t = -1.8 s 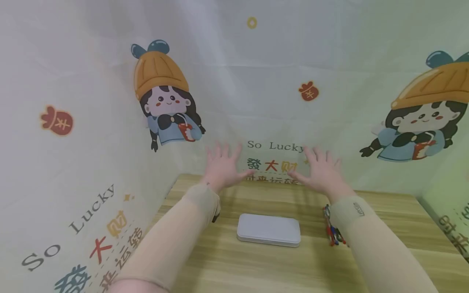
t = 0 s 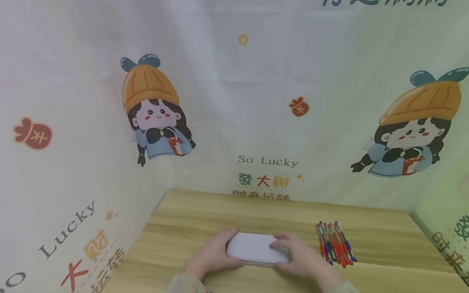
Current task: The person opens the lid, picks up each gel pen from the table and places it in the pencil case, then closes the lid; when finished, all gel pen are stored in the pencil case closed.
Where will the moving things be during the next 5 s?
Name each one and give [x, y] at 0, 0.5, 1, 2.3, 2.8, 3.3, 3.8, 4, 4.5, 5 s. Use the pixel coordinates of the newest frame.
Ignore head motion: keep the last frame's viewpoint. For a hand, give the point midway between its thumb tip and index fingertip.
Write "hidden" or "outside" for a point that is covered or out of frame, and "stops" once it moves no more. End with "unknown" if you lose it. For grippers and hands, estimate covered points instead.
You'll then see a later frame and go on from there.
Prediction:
white pencil case: [258, 249] [258, 250] [258, 250] [261, 249] [261, 244] [262, 239] stops
right hand: [264, 249] [263, 250] [264, 250] [272, 230] [273, 215] [274, 208] [274, 207] [273, 207] [283, 206] [312, 215]

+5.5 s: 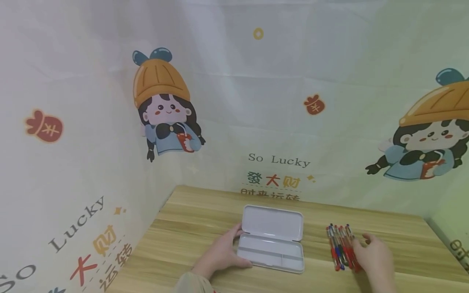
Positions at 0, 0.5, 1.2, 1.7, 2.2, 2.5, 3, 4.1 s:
blue gel pen: [358, 247] [358, 245] [356, 244] [346, 233] [321, 222] [306, 227] [283, 235] [270, 250]
right hand: [345, 229] [347, 242] [344, 242] [335, 230] [314, 223] [300, 225] [281, 233] [269, 244]

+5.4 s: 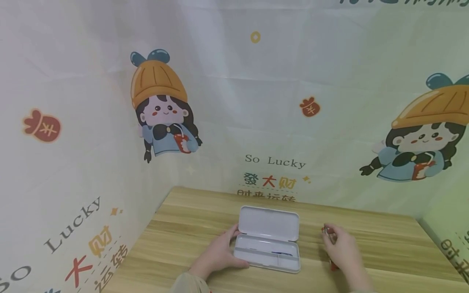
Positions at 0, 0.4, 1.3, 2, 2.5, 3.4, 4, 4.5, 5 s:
red gel pen: hidden hidden [349, 248] [349, 247] [349, 246] [332, 230] [306, 228] [285, 236] [275, 241]
right hand: [311, 223] [330, 227] [338, 242] [338, 244] [337, 245] [321, 226] [298, 224] [280, 232] [269, 237]

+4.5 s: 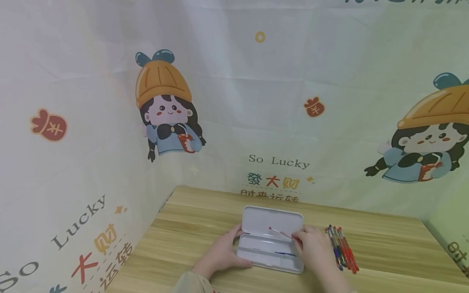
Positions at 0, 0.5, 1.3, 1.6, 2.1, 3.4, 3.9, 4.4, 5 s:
red gel pen: [289, 237] [278, 242] [273, 248] stops
right hand: [283, 232] [272, 237] [267, 242] [267, 242] [275, 234] [321, 223] [330, 231] [335, 239] [336, 240]

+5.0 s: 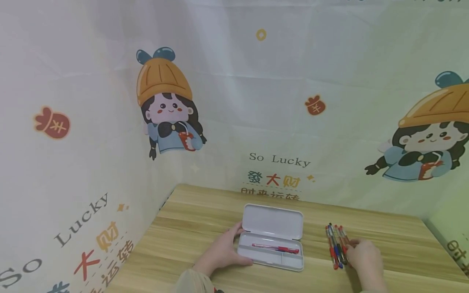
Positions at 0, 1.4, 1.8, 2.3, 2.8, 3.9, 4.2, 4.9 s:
red gel pen: [349, 244] [322, 225] [311, 224] [289, 231] [277, 239] [270, 247] stops
right hand: [336, 238] [311, 221] [300, 219] [283, 227] [269, 236] [264, 240] [272, 231] [298, 219]

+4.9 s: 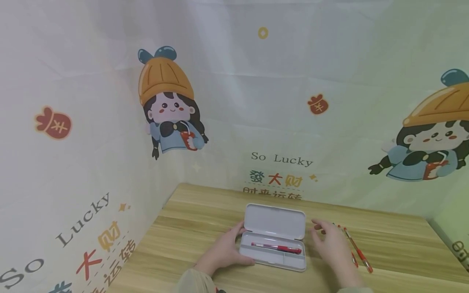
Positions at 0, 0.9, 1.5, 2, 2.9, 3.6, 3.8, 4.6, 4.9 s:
red gel pen: [358, 249] hidden hidden [358, 244] [345, 234] [316, 225] [307, 228] [277, 237] [275, 242]
right hand: [300, 219] [325, 223] [333, 228] [341, 236] [332, 226] [305, 220] [297, 221] [268, 232] [267, 234]

